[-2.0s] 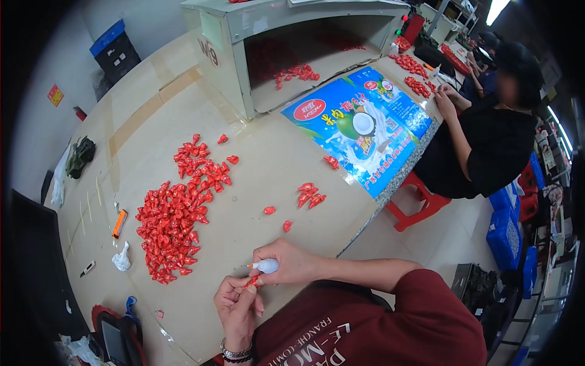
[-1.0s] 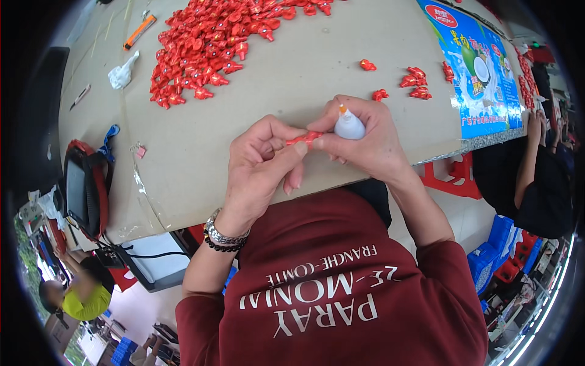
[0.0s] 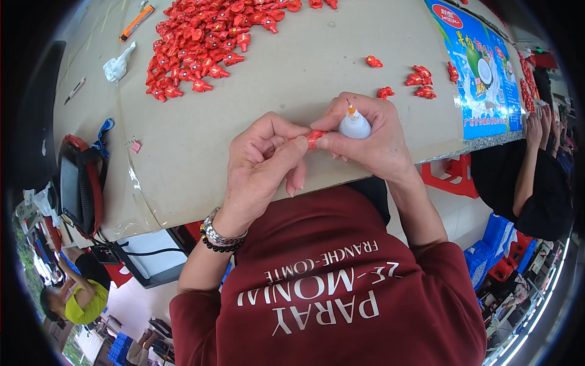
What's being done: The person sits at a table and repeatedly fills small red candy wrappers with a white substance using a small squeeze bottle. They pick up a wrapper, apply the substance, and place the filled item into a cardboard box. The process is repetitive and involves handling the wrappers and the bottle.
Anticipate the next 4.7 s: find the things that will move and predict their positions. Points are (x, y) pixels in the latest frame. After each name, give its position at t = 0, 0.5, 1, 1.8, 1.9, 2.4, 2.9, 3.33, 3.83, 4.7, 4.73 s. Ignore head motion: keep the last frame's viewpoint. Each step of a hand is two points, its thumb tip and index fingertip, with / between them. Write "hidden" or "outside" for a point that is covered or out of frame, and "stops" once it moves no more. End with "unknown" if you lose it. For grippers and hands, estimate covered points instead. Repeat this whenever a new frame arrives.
small white squeeze bottle: (355, 124) (355, 132) (355, 133) (384, 132) (424, 115) (468, 88) (477, 99) (426, 96) (372, 120) (350, 141) (350, 141)
small red plastic piece: (313, 138) (313, 143) (314, 143) (335, 134) (376, 106) (451, 71) stops
left hand: (301, 138)/(305, 138) (303, 144)/(307, 144) (303, 143)/(307, 143) (304, 143)/(303, 126) (289, 136)/(285, 122) (253, 52)/(228, 55) (265, 50)/(255, 43) (272, 52)/(263, 48) (276, 136)/(276, 119) (275, 141)/(282, 121) (276, 140)/(282, 121)
right hand: (319, 141)/(323, 132) (320, 147)/(320, 136) (320, 147)/(321, 137) (349, 137)/(351, 126) (387, 111)/(390, 100) (450, 80)/(450, 76) (457, 85)/(460, 76) (404, 104)/(419, 70) (359, 137)/(376, 105) (346, 153)/(362, 140) (349, 152)/(362, 139)

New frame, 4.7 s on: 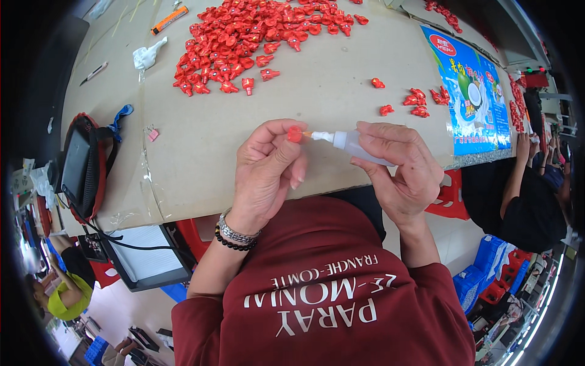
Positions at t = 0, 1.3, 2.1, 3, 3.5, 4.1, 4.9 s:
small white squeeze bottle: (358, 145) (367, 149) (364, 152) (407, 118) (429, 69) (398, 98) (354, 160)
small red plastic piece: (294, 135) (296, 136) (291, 138) (288, 138) (291, 144) (298, 138) (309, 142)
small red plastic piece: (378, 83) (378, 83) (378, 83) (378, 83) (378, 83) (362, 92) (317, 140)
left hand: (294, 141)/(299, 126) (301, 143)/(292, 126) (297, 142)/(283, 126) (295, 146)/(280, 130) (294, 152)/(289, 138) (296, 146)/(293, 134) (310, 150)/(309, 140)
right hand: (356, 155)/(369, 141) (369, 155)/(376, 145) (358, 164)/(375, 150) (388, 132)/(401, 94) (400, 72)/(407, 61) (367, 98)/(374, 95) (336, 151)/(335, 142)

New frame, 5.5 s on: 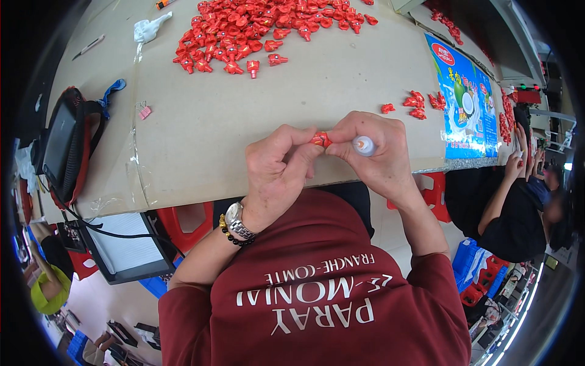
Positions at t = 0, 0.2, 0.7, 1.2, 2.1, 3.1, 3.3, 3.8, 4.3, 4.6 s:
small white squeeze bottle: (364, 145) (360, 145) (365, 132) (363, 123) (155, 84) (68, 51) (73, 51) stops
small red plastic piece: (317, 139) (315, 139) (313, 140) (310, 138) (240, 166) (217, 164) stops
small red plastic piece: (325, 139) (323, 138) (323, 137) (316, 134) (230, 166) (202, 164) stops
pink binder clip: (145, 112) (145, 112) (145, 112) (145, 112) (149, 111) (66, 83) (72, 83) stops
left hand: (313, 144)/(316, 138) (313, 143)/(314, 140) (318, 151)/(313, 125) (321, 149)/(315, 133) (241, 171)/(238, 163) (220, 169)/(214, 163) stops
right hand: (329, 149)/(338, 139) (326, 147)/(333, 139) (329, 138)/(337, 128) (325, 136)/(332, 128) (153, 102)/(144, 87) (67, 77)/(70, 68) (73, 76)/(73, 66) (77, 75)/(77, 60) stops

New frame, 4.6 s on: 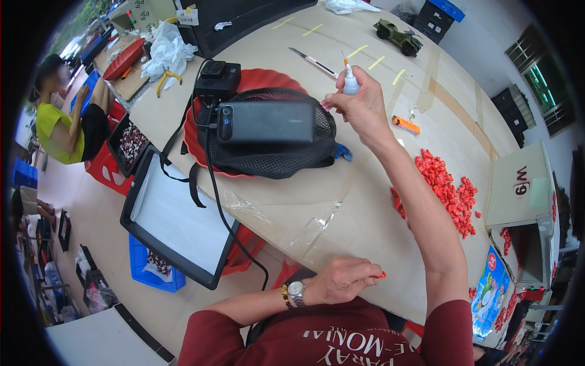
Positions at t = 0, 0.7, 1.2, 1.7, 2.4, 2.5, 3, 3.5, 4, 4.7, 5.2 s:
small white squeeze bottle: (350, 82) (347, 79) (349, 87) (340, 136) (314, 135) (311, 138) (288, 154) (269, 162) (248, 178) (311, 99) (318, 96)
black mesh cap: (276, 156) (276, 156) (276, 156) (277, 158) (268, 165) (267, 166) (224, 170) (224, 170) (266, 154) (253, 150) (256, 138)
black power bank: (266, 123) (266, 123) (266, 123) (266, 123) (266, 123) (266, 123) (266, 123) (266, 123) (260, 119) (246, 113) (246, 113)
right hand: (330, 98)/(340, 89) (325, 94)/(338, 84) (329, 103)/(340, 95) (325, 142)/(336, 127) (313, 150)/(318, 143) (311, 152)/(316, 146) (279, 178)/(277, 170) (257, 192)/(248, 175) (246, 201)/(225, 171) (291, 130)/(282, 114) (306, 120)/(301, 108)

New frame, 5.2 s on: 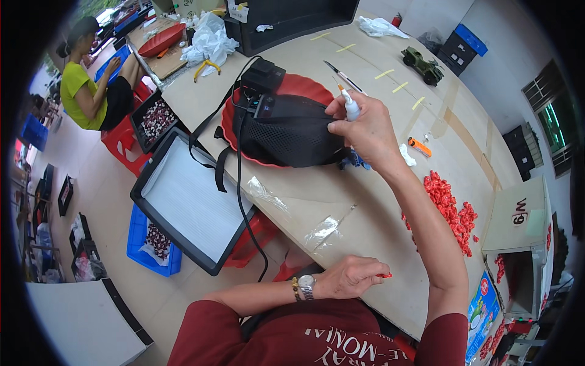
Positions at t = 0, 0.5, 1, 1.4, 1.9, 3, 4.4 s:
small white squeeze bottle: (351, 108) (424, 166) (433, 282) (433, 289) (428, 288) (434, 300) (431, 307)
small red plastic piece: (383, 275) (375, 271) (390, 265) (411, 276) (422, 279) (419, 286) (417, 293)
small red plastic piece: (389, 275) (382, 271) (392, 266) (412, 277) (422, 281) (424, 286) (421, 291)
black mesh cap: (292, 135) (311, 134) stops
left hand: (381, 279)/(386, 274) (372, 272)/(377, 267) (390, 269)/(391, 258) (412, 280)/(413, 267) (420, 282)/(423, 268) (418, 293)/(422, 271) (411, 291)/(414, 289)
right hand: (337, 127)/(334, 116) (397, 169)/(399, 162) (423, 278)/(426, 274) (424, 289)/(431, 277) (420, 288)/(426, 278) (423, 291)/(429, 283) (418, 296)/(424, 297)

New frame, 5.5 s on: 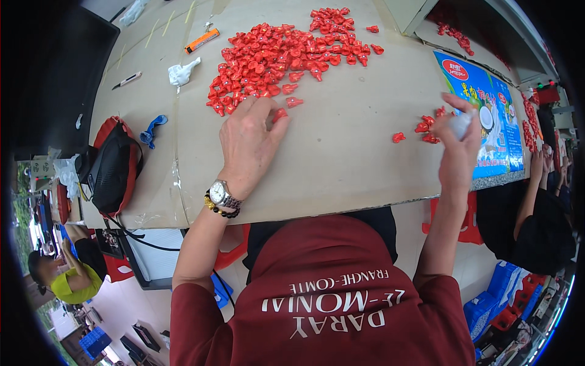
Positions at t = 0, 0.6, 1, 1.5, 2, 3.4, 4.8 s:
small white squeeze bottle: (459, 124) (373, 148) (353, 154) (347, 154) (349, 153) (353, 162) (445, 135)
small red plastic piece: (279, 115) (294, 145) (293, 145) (296, 147) (297, 147) (296, 152) (293, 152)
left hand: (283, 115)/(273, 112) (297, 148)/(297, 137) (292, 146)/(301, 139) (296, 150)/(303, 140) (297, 150)/(302, 141) (302, 157)/(291, 142) (295, 157)/(293, 143)
right hand: (443, 118)/(450, 103) (366, 160)/(378, 139) (357, 160)/(356, 147) (351, 161)/(351, 147) (353, 160)/(352, 146) (357, 169)/(359, 157) (422, 138)/(433, 120)

